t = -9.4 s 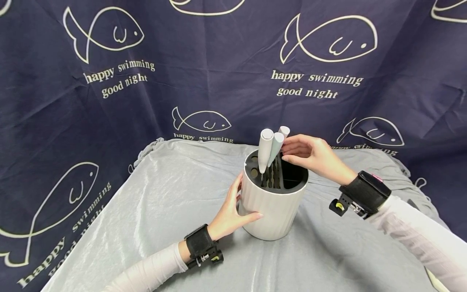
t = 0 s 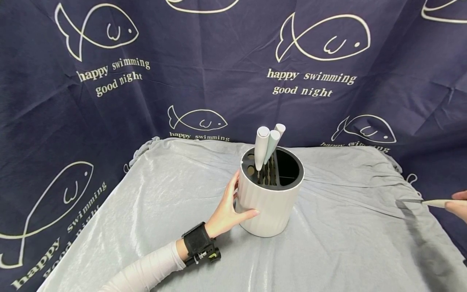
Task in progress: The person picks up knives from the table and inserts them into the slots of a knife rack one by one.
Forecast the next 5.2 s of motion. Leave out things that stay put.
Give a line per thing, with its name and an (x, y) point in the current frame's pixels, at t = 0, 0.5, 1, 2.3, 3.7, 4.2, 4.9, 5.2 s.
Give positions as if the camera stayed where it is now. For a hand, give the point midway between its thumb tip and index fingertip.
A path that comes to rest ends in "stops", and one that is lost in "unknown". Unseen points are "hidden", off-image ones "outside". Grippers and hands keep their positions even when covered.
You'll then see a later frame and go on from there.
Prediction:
kitchen knife with cream handle: hidden (424, 195) (402, 192) (346, 193) (327, 206) (325, 209) (328, 207) (326, 204)
left hand: (245, 190) (245, 191) (245, 191) (243, 190) (326, 210) (332, 203) (331, 208) (327, 206)

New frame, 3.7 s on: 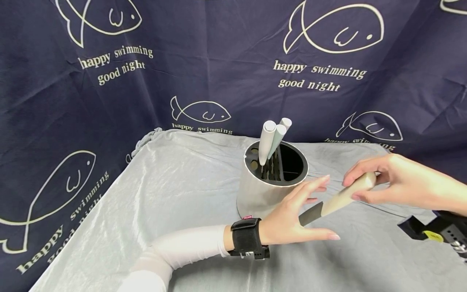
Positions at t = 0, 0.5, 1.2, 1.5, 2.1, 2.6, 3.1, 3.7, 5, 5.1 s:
kitchen knife with cream handle: (332, 204) (329, 207) (333, 205) (331, 202) (329, 201) (332, 205) (351, 200) (367, 196) (391, 174) (392, 171)
left hand: (331, 208) (336, 202) (335, 206) (332, 204) (330, 203) (320, 209) (283, 212) (242, 177) (249, 171) (249, 171)
right hand: (353, 193) (347, 198) (344, 192) (351, 179) (340, 192) (358, 190) (384, 184) (405, 178) (449, 153) (450, 151)

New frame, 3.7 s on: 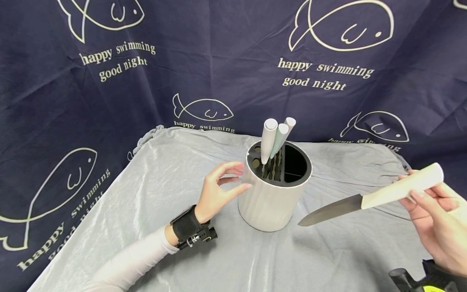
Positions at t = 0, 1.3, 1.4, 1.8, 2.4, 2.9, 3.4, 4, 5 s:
kitchen knife with cream handle: (374, 199) (399, 177) (399, 174) (397, 163) (386, 147) (371, 138) (367, 131) (356, 124) (317, 139)
left hand: (244, 177) (251, 171) stops
right hand: (413, 182) (461, 157) (462, 155) (459, 143) (443, 124) (425, 113) (419, 100) (404, 88) (342, 114)

